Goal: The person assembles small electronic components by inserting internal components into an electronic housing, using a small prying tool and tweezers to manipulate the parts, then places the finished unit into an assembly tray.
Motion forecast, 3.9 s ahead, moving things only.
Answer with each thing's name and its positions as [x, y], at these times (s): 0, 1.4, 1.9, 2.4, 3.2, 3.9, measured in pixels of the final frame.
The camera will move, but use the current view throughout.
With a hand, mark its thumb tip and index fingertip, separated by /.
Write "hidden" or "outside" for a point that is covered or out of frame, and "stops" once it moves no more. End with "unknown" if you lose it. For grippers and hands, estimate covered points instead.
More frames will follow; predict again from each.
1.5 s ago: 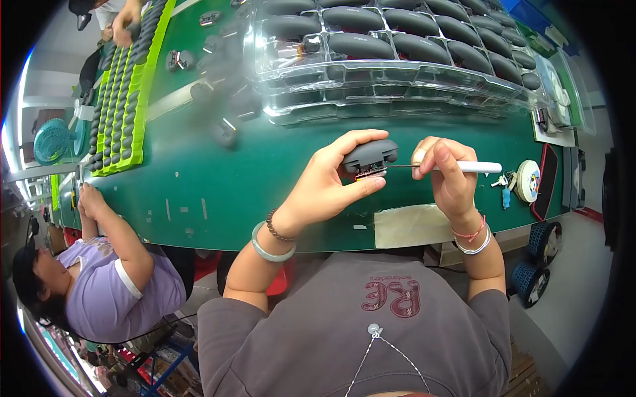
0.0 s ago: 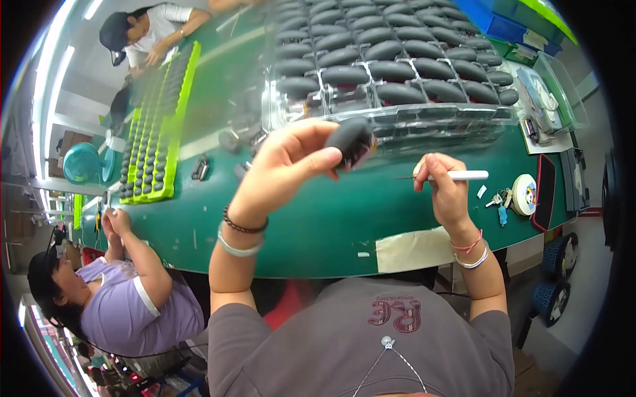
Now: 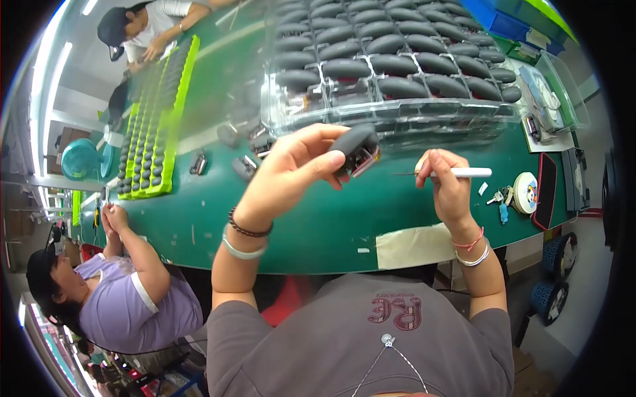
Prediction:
white-handled prying tool: [447, 173] [447, 176] [434, 183] [425, 176] [428, 167] [428, 168]
dark gray electronic housing: [355, 151] [355, 171] [356, 173] [358, 177] [332, 171] [197, 107]
left hand: [341, 146]/[352, 128] [361, 191]/[358, 150] [368, 198]/[364, 154] [369, 201]/[369, 160] [349, 194]/[344, 150] [230, 59]/[222, 51]
right hand: [432, 151]/[423, 176] [441, 155]/[420, 186] [417, 163]/[403, 186] [414, 155]/[404, 187] [441, 140]/[419, 173] [424, 142]/[407, 176]

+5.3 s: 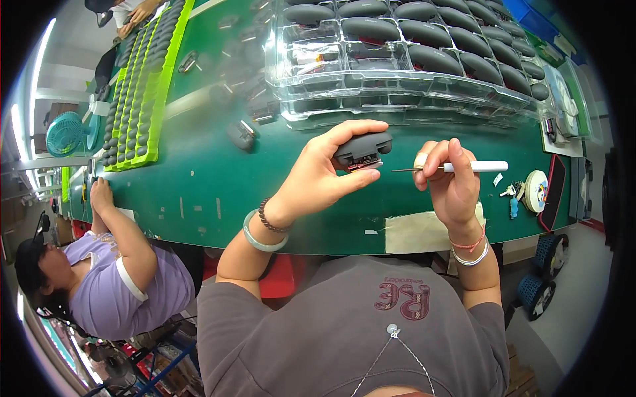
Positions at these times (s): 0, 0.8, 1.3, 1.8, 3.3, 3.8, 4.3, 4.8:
white-handled prying tool: [453, 167] [448, 164] [449, 165] [433, 160] [459, 160] [459, 153] [456, 157] [467, 163]
dark gray electronic housing: [362, 150] [376, 163] [376, 164] [374, 164] [248, 124] [229, 97] [207, 67] [185, 36]
dark gray electronic housing: [308, 13] [308, 13] [308, 13] [308, 13] [308, 13] [308, 13] [310, 11] [365, 141]
left hand: [379, 176]/[383, 127] [388, 192]/[396, 141] [389, 191]/[398, 145] [387, 196]/[395, 145] [263, 142]/[256, 102] [208, 24]/[196, 13] [306, 22]/[308, 3] [377, 162]/[379, 116]
right hand: [459, 138]/[429, 175] [448, 136]/[422, 174] [446, 139]/[422, 176] [431, 133]/[423, 170] [469, 130]/[446, 164] [457, 124]/[433, 155] [453, 129]/[429, 161] [476, 134]/[446, 167]

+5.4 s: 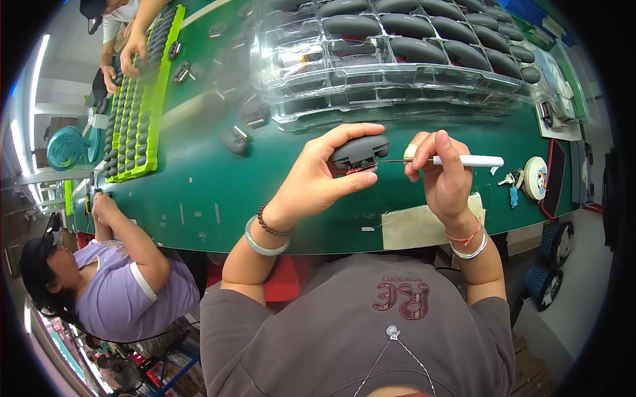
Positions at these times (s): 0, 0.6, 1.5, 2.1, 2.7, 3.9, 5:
white-handled prying tool: [445, 161] [439, 155] [441, 152] [441, 144] [448, 148] [463, 148] [445, 153]
dark gray electronic housing: [359, 153] [366, 159] [196, 154] [173, 153] stops
dark gray electronic housing: [351, 26] [351, 26] [351, 26] [351, 26] [356, 101] [348, 127] [372, 150]
left hand: [378, 181]/[381, 132] [382, 188]/[388, 137] [214, 155]/[196, 144] [336, 43]/[343, 13] [343, 101]/[356, 85] [367, 152]/[360, 109] [384, 177]/[378, 131]
right hand: [447, 131]/[415, 167] [435, 126]/[418, 167] [440, 123]/[428, 160] [435, 117]/[420, 150] [443, 119]/[419, 152] [467, 119]/[442, 149] [441, 124]/[420, 163]

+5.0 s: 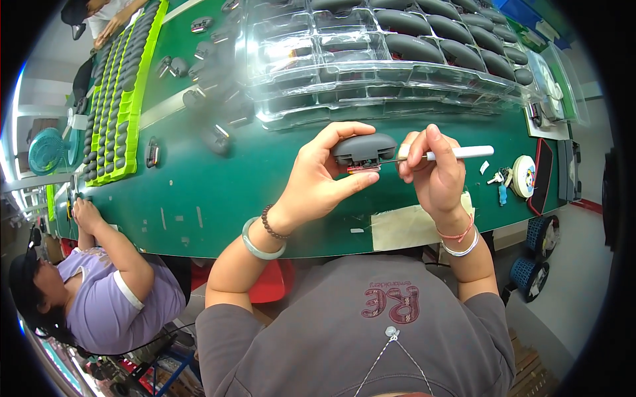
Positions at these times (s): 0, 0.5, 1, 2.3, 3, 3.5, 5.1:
white-handled prying tool: [439, 155] [420, 147] [448, 148] [422, 148] [474, 150] [452, 148] [437, 145]
dark gray electronic housing: [364, 151] [363, 151] [328, 169] hidden hidden [182, 33] [182, 33]
dark gray electronic housing: outside outside outside outside [354, 127] [369, 136] [368, 143]
left hand: [376, 179]/[370, 131] [377, 177]/[370, 130] [335, 190]/[333, 139] [268, 3]/outside [352, 137]/[354, 98] [379, 162]/[376, 119] [378, 168]/[373, 126]
right hand: [436, 125]/[414, 164] [417, 120]/[415, 153] [443, 120]/[417, 147] [404, 129]/[392, 155] [473, 120]/[441, 154] [450, 122]/[424, 155] [434, 118]/[416, 154]

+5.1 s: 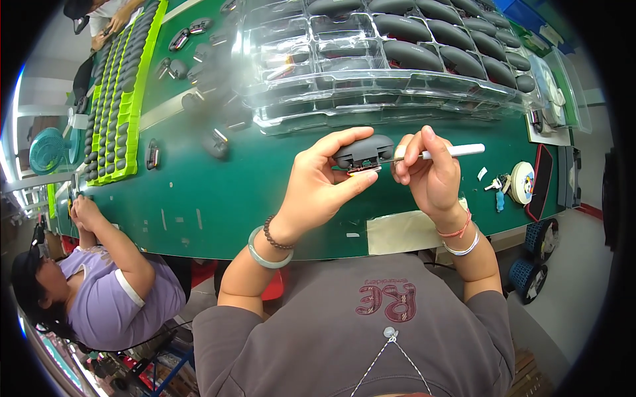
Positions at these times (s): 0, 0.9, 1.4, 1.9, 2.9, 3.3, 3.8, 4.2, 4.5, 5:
white-handled prying tool: [433, 154] [437, 157] [436, 157] [413, 150] [436, 146] [440, 139] [441, 144] [433, 149] [434, 150] [439, 151]
dark gray electronic housing: [363, 152] [369, 157] [370, 157] [362, 154] [163, 46] hidden hidden hidden hidden hidden
dark gray electronic housing: outside outside outside outside outside outside outside [315, 163] [332, 154] [342, 144]
left hand: [373, 175]/[370, 133] [375, 182]/[379, 138] [376, 182]/[378, 136] [374, 175]/[368, 131] [182, 60]/[172, 57] outside outside [276, 133]/[333, 118] [352, 163]/[353, 136] [354, 160]/[349, 126]
right hand: [431, 127]/[412, 162] [433, 131]/[418, 170] [435, 130]/[420, 170] [412, 125]/[412, 156] [439, 119]/[426, 153] [438, 114]/[424, 146] [435, 119]/[420, 153] [429, 122]/[414, 160] [433, 122]/[417, 158] [442, 124]/[423, 161]

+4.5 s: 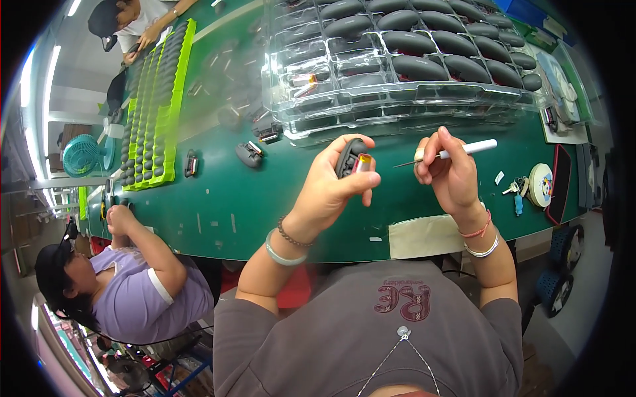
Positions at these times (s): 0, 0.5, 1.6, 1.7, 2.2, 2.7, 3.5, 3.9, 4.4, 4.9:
white-handled prying tool: [447, 154] [451, 155] [450, 166] [450, 164] [449, 167] [449, 170] [443, 159] [449, 174] [459, 170] [453, 163]
dark gray electronic housing: [354, 161] [363, 153] [373, 161] [372, 160] [372, 160] [373, 162] [373, 164] [377, 165] [233, 158] hidden
left hand: [370, 168]/[372, 145] [373, 165]/[369, 135] [386, 184]/[376, 141] stops
right hand: [445, 128]/[431, 163] [452, 129]/[436, 165] [454, 139]/[429, 173] [456, 137]/[431, 172] [452, 140]/[427, 176] [443, 146]/[419, 180] [443, 132]/[430, 167] [442, 151]/[418, 182] [460, 143]/[436, 173] [437, 140]/[421, 172]

